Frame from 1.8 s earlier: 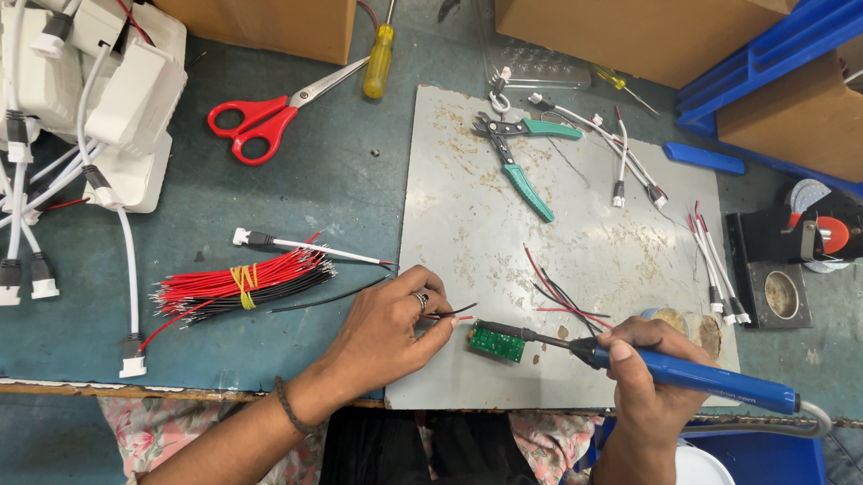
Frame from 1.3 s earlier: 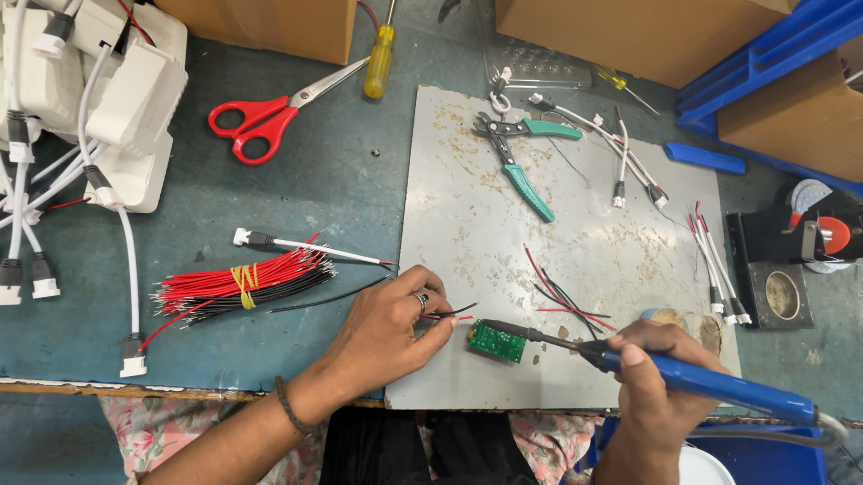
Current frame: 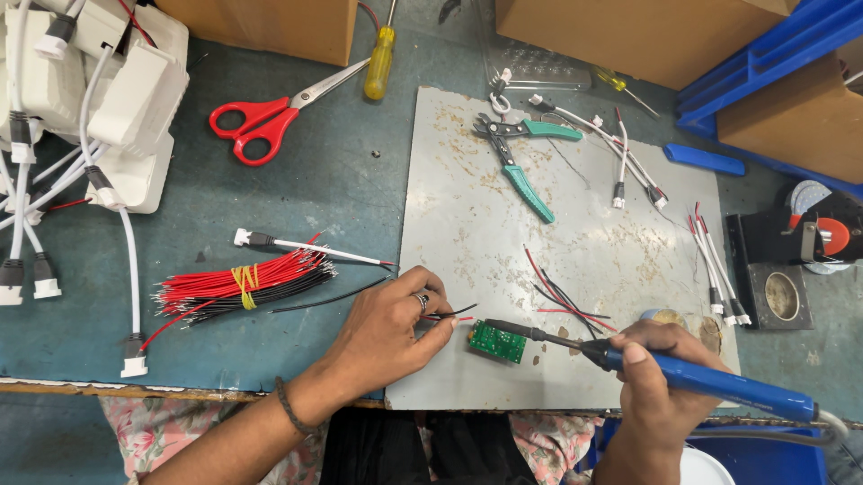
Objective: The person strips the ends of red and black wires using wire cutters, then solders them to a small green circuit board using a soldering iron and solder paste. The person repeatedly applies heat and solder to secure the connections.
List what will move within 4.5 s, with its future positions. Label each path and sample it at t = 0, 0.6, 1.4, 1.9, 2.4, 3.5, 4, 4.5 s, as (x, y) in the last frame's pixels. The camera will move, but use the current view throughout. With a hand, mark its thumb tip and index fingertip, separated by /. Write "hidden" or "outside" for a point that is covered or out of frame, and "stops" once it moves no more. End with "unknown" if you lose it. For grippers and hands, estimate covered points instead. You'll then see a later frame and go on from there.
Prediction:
blue soldering iron: (651, 366) (638, 338) (634, 333) (635, 334) (639, 353) (645, 364) stops
right hand: (630, 345)/(626, 343) (635, 320)/(630, 318) (639, 317)/(627, 318) (636, 317)/(627, 319) (626, 336)/(623, 333) (626, 347)/(623, 340) stops

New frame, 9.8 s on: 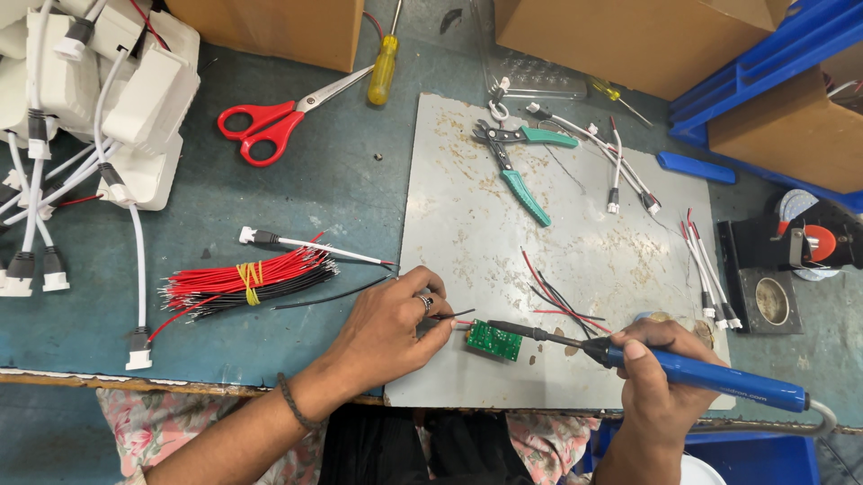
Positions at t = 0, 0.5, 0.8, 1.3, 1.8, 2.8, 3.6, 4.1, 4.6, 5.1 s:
blue soldering iron: (650, 362) (650, 364) (652, 364) (654, 365) (641, 361) (637, 357) (643, 358) (633, 356) (628, 354) (640, 358)
right hand: (631, 343)/(626, 342) (631, 344)/(625, 343) (634, 347)/(627, 344) (636, 346)/(629, 343) (620, 343)/(616, 337) (618, 338)/(614, 334) (627, 339)/(622, 337) (613, 337)/(610, 331) (608, 334)/(605, 330) (621, 338)/(616, 337)

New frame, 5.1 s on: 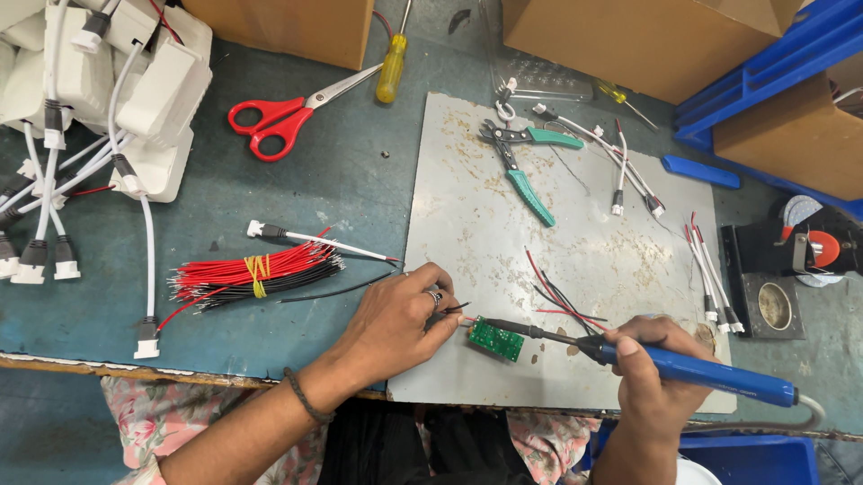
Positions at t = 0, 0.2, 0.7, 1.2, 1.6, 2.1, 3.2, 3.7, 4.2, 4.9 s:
blue soldering iron: (642, 360) (641, 358) (636, 357) (631, 353) (636, 354) (632, 353) (631, 337) (639, 339) (641, 341) (644, 344)
right hand: (624, 339)/(619, 338) (622, 339)/(620, 335) (616, 337)/(613, 332) (612, 333)/(607, 330) (618, 336)/(613, 332) (612, 331)/(608, 328) (619, 317)/(613, 317) (628, 319)/(623, 317) (632, 322)/(625, 322) (633, 326)/(627, 322)

